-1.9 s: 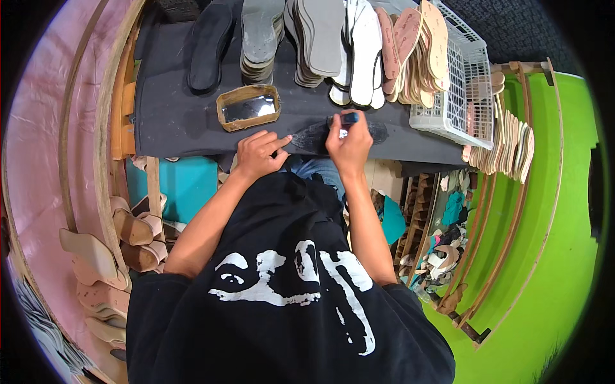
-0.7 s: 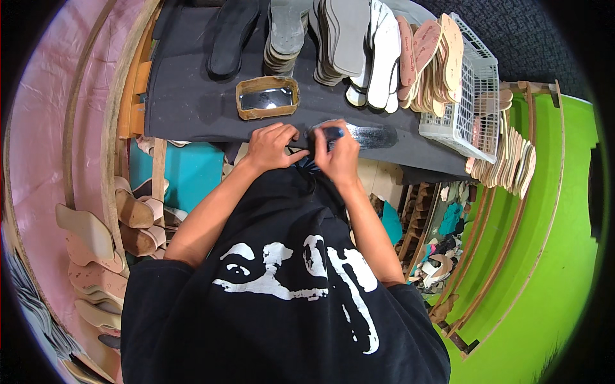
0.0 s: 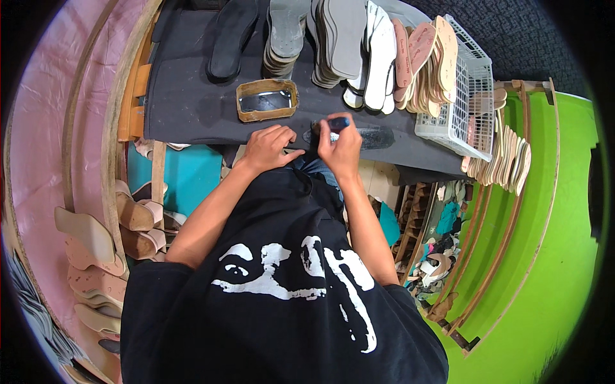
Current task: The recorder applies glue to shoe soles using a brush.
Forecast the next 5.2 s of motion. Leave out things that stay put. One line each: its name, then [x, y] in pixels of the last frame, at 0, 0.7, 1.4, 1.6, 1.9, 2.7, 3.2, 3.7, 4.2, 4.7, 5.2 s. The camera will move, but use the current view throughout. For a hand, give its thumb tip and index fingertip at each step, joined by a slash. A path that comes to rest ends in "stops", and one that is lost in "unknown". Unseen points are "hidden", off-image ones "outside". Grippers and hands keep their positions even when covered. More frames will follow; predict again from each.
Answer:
blue-handled glue brush: [333, 125] [336, 135] [328, 149] [390, 142] [327, 153] [343, 146] [316, 146] [322, 157] [388, 151] [410, 146] [387, 142]
left hand: [300, 152]/[289, 141] [300, 153]/[301, 136] [298, 151]/[299, 134] stops
right hand: [321, 121]/[329, 119] [326, 131]/[332, 130] [324, 143]/[330, 141] [384, 137]/[388, 138] [333, 152]/[333, 143] [338, 142]/[343, 139] [319, 142]/[327, 137] [335, 160]/[333, 149] [381, 152]/[386, 147] [402, 140]/[406, 140] [378, 136]/[383, 137]

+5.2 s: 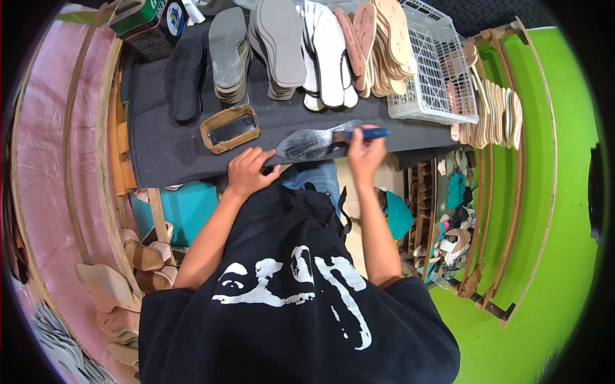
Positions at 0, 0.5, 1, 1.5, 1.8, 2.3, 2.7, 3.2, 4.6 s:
blue-handled glue brush: [362, 134] [321, 140] [323, 146] [323, 148] [319, 146] [278, 113] [253, 110] stops
right hand: [351, 131]/[357, 130] [313, 137]/[320, 135] [317, 143]/[323, 140] [319, 145]/[323, 143] [318, 143]/[319, 138] [273, 112]/[277, 107] [250, 115]/[256, 100] [337, 127]/[334, 118] [373, 147]/[368, 128]

